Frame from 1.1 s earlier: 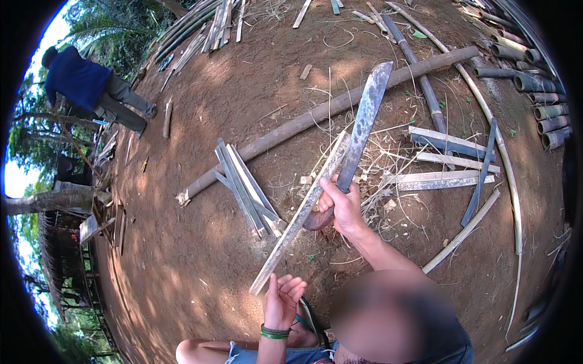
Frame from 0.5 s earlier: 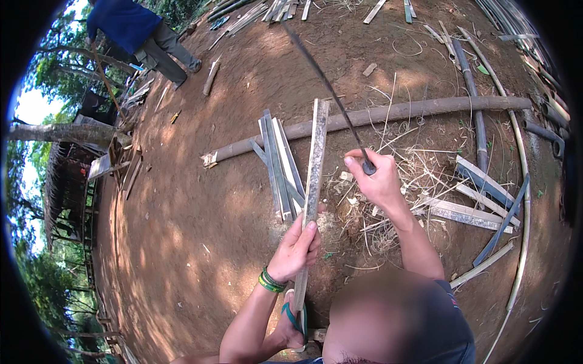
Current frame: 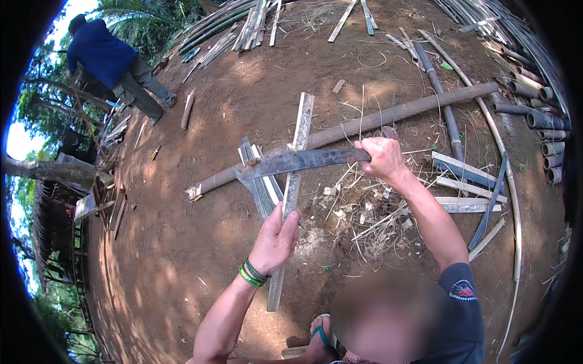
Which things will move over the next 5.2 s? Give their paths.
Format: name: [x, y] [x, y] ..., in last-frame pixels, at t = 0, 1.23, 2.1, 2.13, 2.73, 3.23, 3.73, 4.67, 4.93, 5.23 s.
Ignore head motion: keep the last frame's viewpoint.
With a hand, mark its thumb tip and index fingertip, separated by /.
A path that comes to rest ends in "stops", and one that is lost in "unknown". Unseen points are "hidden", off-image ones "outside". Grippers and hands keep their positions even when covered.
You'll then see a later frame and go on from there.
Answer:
machete: [314, 159] [353, 138] [381, 136] [377, 144] [340, 192] [318, 214] [324, 237] [361, 234] [366, 238] [346, 230]
bamboo slat with one dark side: [291, 196] [319, 205] [311, 191] [308, 188] [304, 209] [323, 228] [327, 236] [323, 231] [320, 225] [321, 220]
left hand: [297, 214]/[300, 216] [317, 218]/[324, 207] [324, 205]/[317, 198] [322, 202]/[315, 196] [272, 189]/[270, 184] [293, 233]/[283, 233] [301, 249]/[286, 248] [282, 239]/[272, 238] [278, 223]/[264, 220] [248, 224]/[271, 212]
right hand: [360, 147]/[364, 146] [391, 166]/[396, 171] [382, 185]/[387, 196] [379, 195]/[383, 206] [352, 251]/[354, 260] [356, 252]/[350, 274] [358, 260]/[360, 281] [378, 257]/[379, 280] [379, 259]/[379, 280] [362, 262]/[361, 283]

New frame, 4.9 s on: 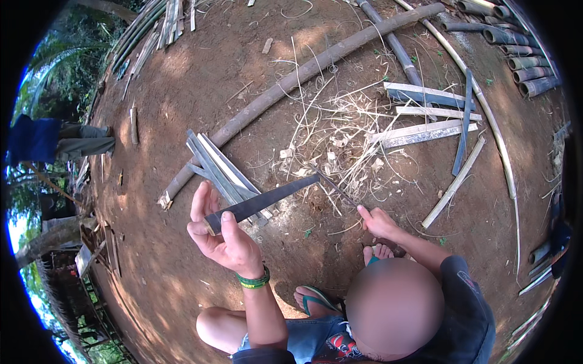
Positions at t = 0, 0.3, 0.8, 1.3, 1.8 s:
machete: [338, 190] [311, 189] [317, 183] [308, 200] [340, 188]
bamboo slat with one dark side: [266, 199] [261, 194] [268, 198] [260, 196] [251, 196]
left hand: [222, 212]/[207, 213] [189, 225]/[206, 205] [207, 239]/[227, 225] [192, 236]/[209, 224] [192, 213]/[208, 206]
right hand: [358, 208]/[366, 229] [338, 217]/[345, 239] [336, 210]/[342, 234] [332, 215]/[341, 234] [360, 212]/[365, 235]

